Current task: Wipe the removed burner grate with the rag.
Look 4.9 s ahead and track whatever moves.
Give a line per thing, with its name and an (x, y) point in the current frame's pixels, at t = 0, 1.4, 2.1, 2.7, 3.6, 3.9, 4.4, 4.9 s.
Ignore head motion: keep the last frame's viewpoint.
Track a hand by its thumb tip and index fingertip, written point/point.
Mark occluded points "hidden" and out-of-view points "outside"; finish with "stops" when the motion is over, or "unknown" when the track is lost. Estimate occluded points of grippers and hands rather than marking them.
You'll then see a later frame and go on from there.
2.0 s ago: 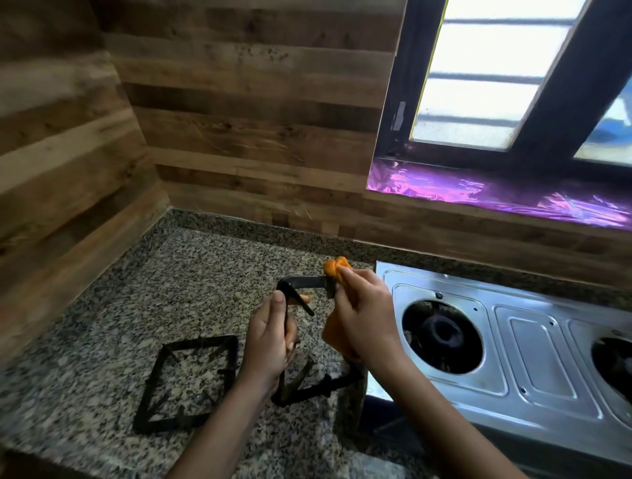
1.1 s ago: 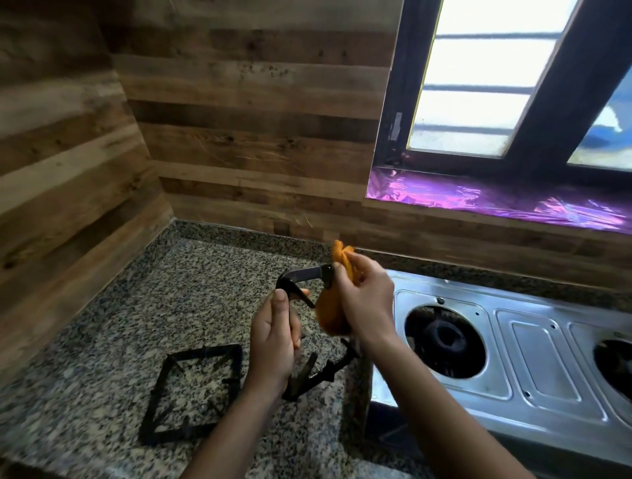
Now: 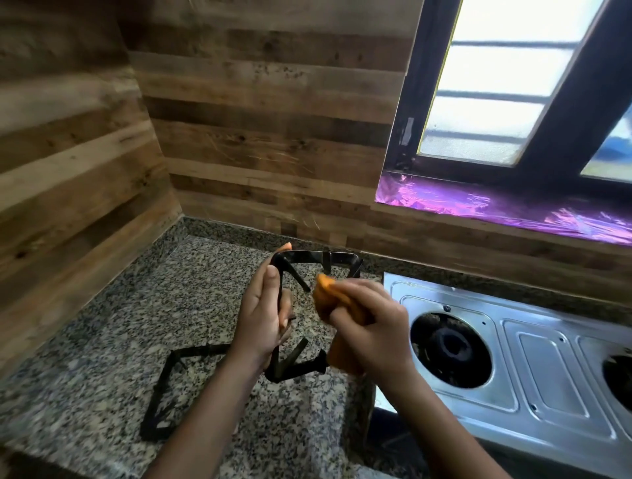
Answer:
black square burner grate: (311, 314) (301, 314) (320, 274) (300, 286) (270, 244) (255, 249) (264, 269) (285, 281)
orange rag: (338, 321) (353, 358) (370, 321) (382, 294) (309, 274) (309, 334) (365, 286) (367, 306)
left hand: (276, 265)/(290, 248) (265, 270)/(282, 265) (255, 271)/(272, 266) (242, 259)/(263, 280) (194, 245)/(224, 256) (180, 252)/(209, 263) (187, 258)/(215, 274) (218, 258)/(243, 275)
right hand: (338, 305)/(333, 279) (351, 323)/(342, 318) (353, 278)/(357, 275) (361, 230)/(377, 231) (317, 291)/(310, 270) (329, 344)/(313, 329) (378, 297)/(367, 278) (387, 308)/(378, 286)

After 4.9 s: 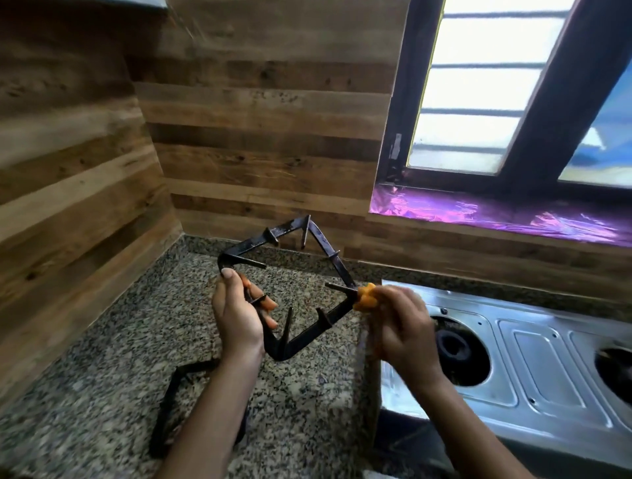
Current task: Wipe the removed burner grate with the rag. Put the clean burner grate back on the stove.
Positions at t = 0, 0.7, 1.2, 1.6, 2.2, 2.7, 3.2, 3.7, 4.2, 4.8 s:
black square burner grate: (289, 287) (403, 320) outside outside outside outside outside outside outside outside
orange rag: (368, 301) (481, 333) outside outside outside outside stops
left hand: (225, 268)/(249, 284) (349, 280)/(366, 301) (589, 344)/(614, 374) outside outside outside (630, 344)/(625, 356) outside (623, 342)/(628, 341) (617, 336)/(620, 327)
right hand: (385, 308)/(376, 289) (491, 353)/(478, 331) outside outside outside outside outside outside outside outside

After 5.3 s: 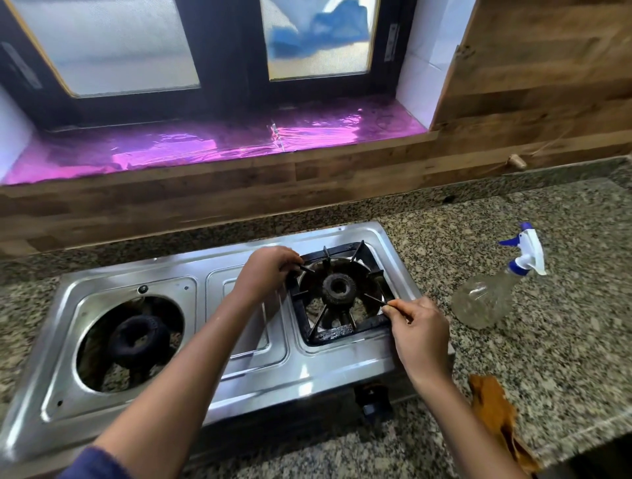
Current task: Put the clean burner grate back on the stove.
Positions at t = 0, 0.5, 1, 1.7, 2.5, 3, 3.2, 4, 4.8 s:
orange rag: (499, 417) (499, 417) (499, 417) (483, 417) (155, 425) outside outside outside outside
left hand: (292, 270)/(301, 263) (292, 269)/(302, 262) (294, 272)/(306, 265) (404, 381)/(394, 336) (17, 478)/(44, 438) outside outside outside outside
right hand: (389, 307)/(392, 299) (389, 305)/(391, 300) (393, 308)/(394, 302) (466, 419)/(505, 401) (176, 406)/(181, 369) outside outside outside outside

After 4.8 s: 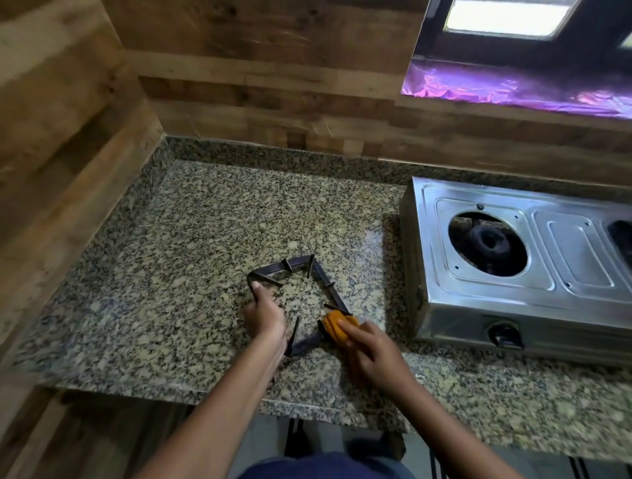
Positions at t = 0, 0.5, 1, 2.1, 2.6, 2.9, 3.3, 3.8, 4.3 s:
black square burner grate: (301, 304) (285, 289) (275, 275) (298, 275) (324, 279) (317, 281) (355, 275) (466, 237) (591, 218)
orange rag: (341, 331) (351, 313) (354, 275) (324, 249) (305, 203) (339, 263) (360, 273) (532, 280) (595, 217)
left hand: (257, 281)/(275, 301) (230, 262)/(252, 289) (217, 236)/(240, 272) (257, 234)/(275, 271) (281, 223)/(292, 267) (271, 229)/(288, 267) (304, 223)/(322, 268) (358, 220)/(384, 256) (444, 243)/(426, 229)
right hand: (348, 345)/(335, 321) (365, 336)/(348, 316) (372, 289)/(356, 272) (318, 256)/(314, 234) (312, 229)/(303, 200) (347, 265)/(334, 249) (359, 265)/(351, 247) (553, 257)/(519, 238) (569, 196)/(552, 189)

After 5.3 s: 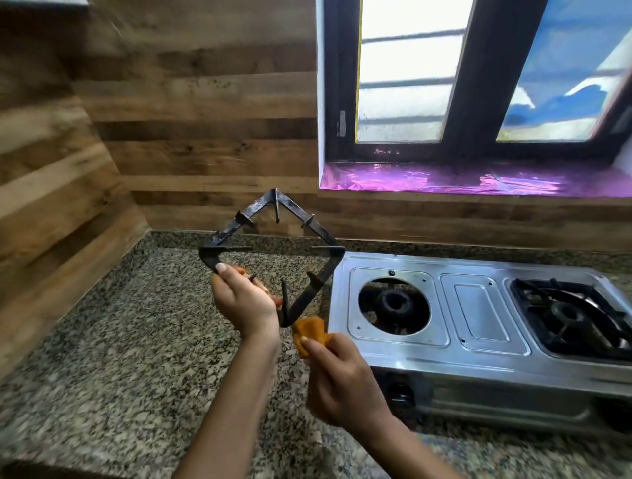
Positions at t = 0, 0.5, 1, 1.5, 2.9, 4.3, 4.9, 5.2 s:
black square burner grate: (275, 257) (306, 267) (450, 303) (563, 386) (396, 308) (399, 302) (395, 305) (395, 307)
orange rag: (310, 338) (376, 301) (557, 386) outside outside stops
left hand: (218, 265)/(243, 274) (250, 261)/(272, 275) (410, 277)/(428, 299) (534, 328)/(542, 356) (388, 319)/(371, 305) (377, 302)/(366, 295) (378, 315)/(367, 316) (374, 319)/(368, 319)
right hand: (317, 361)/(305, 335) (379, 315)/(370, 292) (567, 379)/(558, 362) outside (459, 285)/(454, 289) (436, 306)/(438, 317) (429, 318)/(434, 325) (430, 320)/(436, 326)

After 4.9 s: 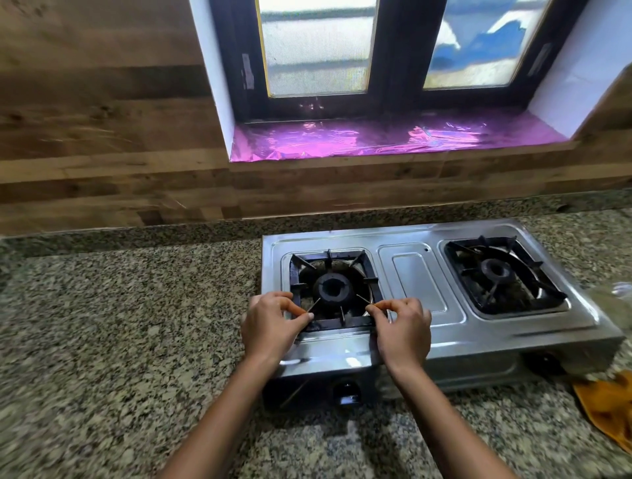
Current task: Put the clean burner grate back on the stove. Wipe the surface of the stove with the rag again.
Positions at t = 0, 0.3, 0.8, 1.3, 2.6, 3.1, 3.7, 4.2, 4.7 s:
orange rag: (607, 407) (607, 407) (607, 407) (607, 407) outside outside (517, 366) (350, 351) (290, 378)
left hand: (314, 313)/(302, 318) (311, 318)/(304, 321) (308, 325)/(302, 320) (304, 329)/(296, 329) (582, 457)/(564, 435) (571, 454)/(564, 426) (390, 354)/(392, 340) (291, 305)/(310, 313) (287, 276)/(310, 319)
right hand: (370, 305)/(375, 312) (371, 306)/(377, 312) (372, 309)/(373, 310) (372, 312)/(371, 309) (624, 404)/outside outside (493, 330)/(473, 324) (351, 360)/(357, 338) (249, 387)/(248, 372)

